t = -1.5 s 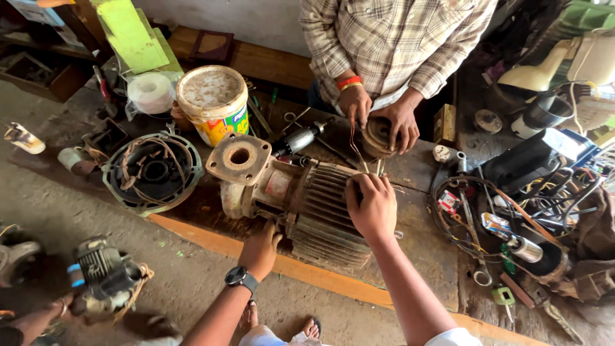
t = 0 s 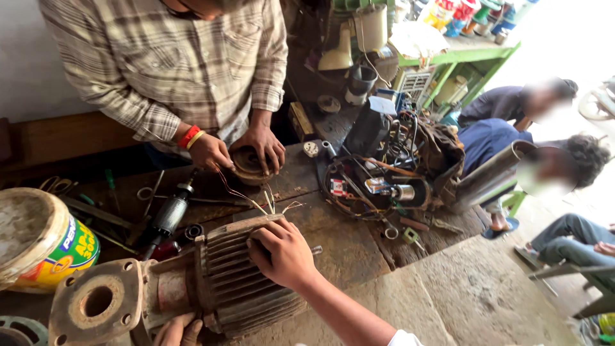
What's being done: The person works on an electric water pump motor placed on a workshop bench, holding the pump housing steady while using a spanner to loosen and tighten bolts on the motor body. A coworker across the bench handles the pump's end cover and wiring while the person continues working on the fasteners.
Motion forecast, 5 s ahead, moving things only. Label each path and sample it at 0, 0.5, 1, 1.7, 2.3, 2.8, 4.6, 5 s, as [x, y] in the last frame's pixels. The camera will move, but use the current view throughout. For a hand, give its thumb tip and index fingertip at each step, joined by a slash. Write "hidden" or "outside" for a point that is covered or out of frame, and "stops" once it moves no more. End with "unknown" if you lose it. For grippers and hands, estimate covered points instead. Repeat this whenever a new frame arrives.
left hand: [204, 307]/[198, 301] [190, 321]/[179, 310] [182, 317]/[177, 314] [171, 317]/[165, 312] [175, 321]/[170, 319] [153, 339]/[150, 340] outside outside
right hand: [252, 246]/[255, 240] [247, 248]/[249, 244] [236, 250]/[238, 246] [226, 254]/[229, 246] [225, 257]/[229, 244] [227, 254]/[228, 244] [284, 233]/[288, 229] outside/[209, 326]

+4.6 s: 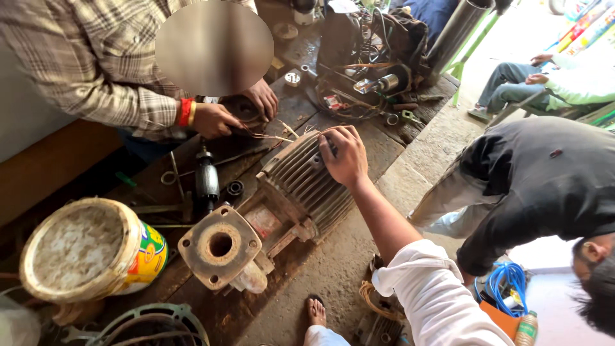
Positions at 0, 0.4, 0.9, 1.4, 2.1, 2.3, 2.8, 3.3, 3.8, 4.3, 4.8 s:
steel spanner: hidden [303, 272] [347, 243] [313, 245] [316, 254] [305, 251] [322, 254] [321, 256] [317, 259] [322, 249] [328, 253]
left hand: [242, 331]/[228, 341] [292, 268]/[275, 272] [293, 230]/[291, 219] [287, 217]/[294, 214] [294, 222]/[298, 222] [294, 221]/[297, 222] [296, 221]/[301, 221] [295, 223]/[300, 223] [296, 223]/[300, 222] [301, 216]/[305, 219] [295, 221]/[298, 221]
right hand: [321, 138]/[321, 136] [324, 237]/[309, 224] [359, 259]/[352, 246] [324, 259]/[325, 253] [316, 266]/[318, 250] [296, 256]/[301, 251] [335, 277]/[330, 258] [324, 274]/[327, 264] [322, 274]/[325, 262] [339, 270]/[339, 264] [330, 270]/[341, 271]

